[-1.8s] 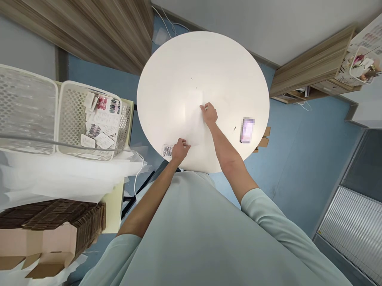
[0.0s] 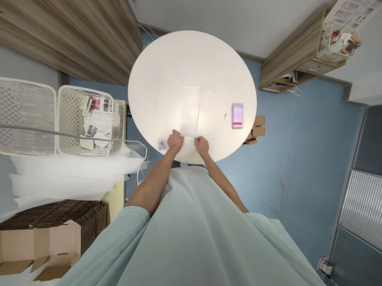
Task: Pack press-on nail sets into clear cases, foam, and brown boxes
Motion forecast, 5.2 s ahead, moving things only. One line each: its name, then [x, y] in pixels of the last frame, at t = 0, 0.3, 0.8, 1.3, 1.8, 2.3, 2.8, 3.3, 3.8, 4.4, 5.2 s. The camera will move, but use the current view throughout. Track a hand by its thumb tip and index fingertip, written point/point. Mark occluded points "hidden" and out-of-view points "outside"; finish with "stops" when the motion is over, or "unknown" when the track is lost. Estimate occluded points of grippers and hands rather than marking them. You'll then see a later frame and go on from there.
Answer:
white foam sheet: [190, 114] [191, 114] [191, 114] [190, 115] [190, 115] [187, 128] [173, 149] [170, 153] [165, 152] [159, 146] [154, 151]
left hand: [181, 137]/[179, 134] [182, 137]/[179, 133] [183, 137]/[180, 132] [185, 142]/[189, 143] [184, 140]/[188, 143] [184, 139]/[186, 138] [175, 139]/[179, 140] [162, 137]/[173, 135] [151, 136]/[165, 130] [134, 132]/[161, 126] [156, 142]/[166, 141]
right hand: [196, 138]/[195, 141] [196, 138]/[196, 141] [197, 138]/[196, 140] [193, 141]/[190, 142] [193, 139]/[190, 140] [189, 139]/[187, 140] [178, 139]/[179, 140] [184, 140]/[188, 141] [185, 140]/[193, 142] [183, 132]/[186, 136] [163, 143]/[169, 138]

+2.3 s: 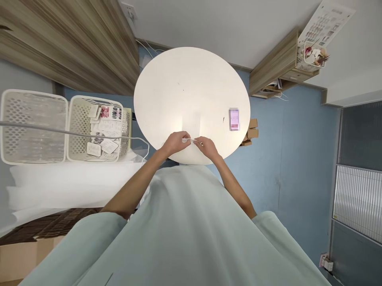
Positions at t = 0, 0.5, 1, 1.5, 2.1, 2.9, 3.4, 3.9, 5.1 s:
white foam sheet: [191, 130] [187, 146] [186, 149] [183, 147] [179, 142] [178, 145] [180, 140] [184, 145] [177, 147]
left hand: [189, 140]/[190, 140] [190, 137]/[191, 138] [183, 134]/[188, 134] [176, 133]/[181, 129] [166, 128]/[179, 126] [183, 135]/[186, 137] [173, 132]/[178, 132] [175, 137]/[175, 130] [174, 141]/[176, 140]
right hand: [194, 141]/[192, 142] [192, 137]/[190, 139] [199, 136]/[201, 138] [201, 136]/[204, 139] [200, 129]/[200, 132] [186, 137]/[188, 135] [197, 131]/[195, 133] [201, 131]/[199, 136] [186, 133]/[187, 125]

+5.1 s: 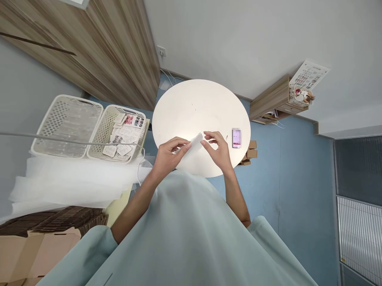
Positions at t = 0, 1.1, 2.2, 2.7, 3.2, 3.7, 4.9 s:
white foam sheet: [192, 151] [196, 168] [198, 167] [199, 165] [200, 171] [200, 174] [202, 181]
left hand: [192, 145]/[191, 146] [205, 155]/[199, 155] [200, 151]/[198, 155] [202, 147]/[199, 151] [207, 159]/[199, 165] [207, 161]/[201, 166] [206, 174]/[196, 175]
right hand: [201, 140]/[202, 135] [202, 153]/[204, 156] [202, 151]/[204, 156] [204, 148]/[205, 153] [204, 155]/[205, 160] [204, 160]/[210, 167] [208, 170]/[210, 174]

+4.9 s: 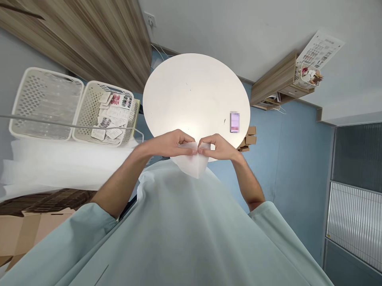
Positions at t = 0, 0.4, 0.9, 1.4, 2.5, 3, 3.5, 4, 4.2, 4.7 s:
white foam sheet: [193, 162] [192, 163] [195, 152] [195, 155] [196, 149] [195, 154] [194, 152] [190, 156] [192, 161] [197, 164]
left hand: [197, 154]/[187, 156] [195, 155]/[188, 159] [198, 141]/[190, 150] [197, 150]/[191, 154] [198, 139]/[194, 147] [195, 149]/[192, 153] [195, 144]/[190, 149] [193, 154]/[179, 153] [192, 158]/[175, 152] [193, 161]/[186, 161]
right hand: [200, 151]/[202, 155] [198, 153]/[201, 157] [200, 139]/[203, 145] [200, 146]/[200, 149] [200, 136]/[202, 142] [195, 150]/[200, 152] [194, 144]/[198, 148] [194, 147]/[198, 152] [193, 156]/[199, 157] [192, 162]/[206, 157]

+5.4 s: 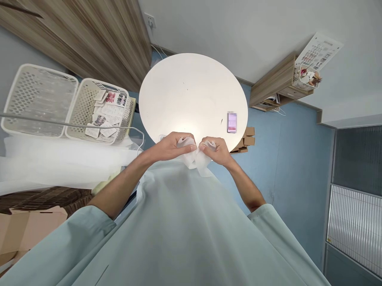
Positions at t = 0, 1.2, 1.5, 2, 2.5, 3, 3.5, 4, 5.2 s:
white foam sheet: [198, 159] [179, 171] [149, 180] [104, 189] [85, 183] [86, 159] [96, 150] [162, 137] [203, 125]
white foam piece: hidden hidden [125, 187] [73, 178] [5, 188] [26, 168] hidden hidden hidden
left hand: [199, 147]/[191, 151] [176, 165]/[158, 167] [138, 166]/[120, 173] [36, 152]/[76, 149] outside [39, 168]/[23, 163] [90, 149]/[100, 146] [161, 130]/[158, 129] [198, 121]/[191, 123]
right hand: [197, 145]/[202, 151] [172, 163]/[181, 164] [131, 167]/[150, 165] [71, 175]/[101, 170] [18, 180]/[52, 170] [17, 160]/[38, 153] [55, 115]/[83, 121] [170, 127]/[175, 127] [210, 124]/[209, 127]

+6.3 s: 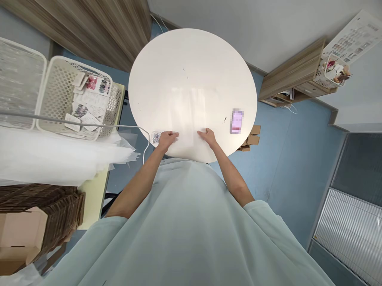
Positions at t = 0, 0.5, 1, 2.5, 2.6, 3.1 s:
clear case of press-on nails: [156, 137] [156, 137] hidden [187, 138] stops
left hand: [180, 134]/[177, 136] [176, 135]/[175, 132] [165, 144]/[168, 131] [181, 138]/[180, 130] [179, 137]/[180, 133] [180, 139]/[180, 139]

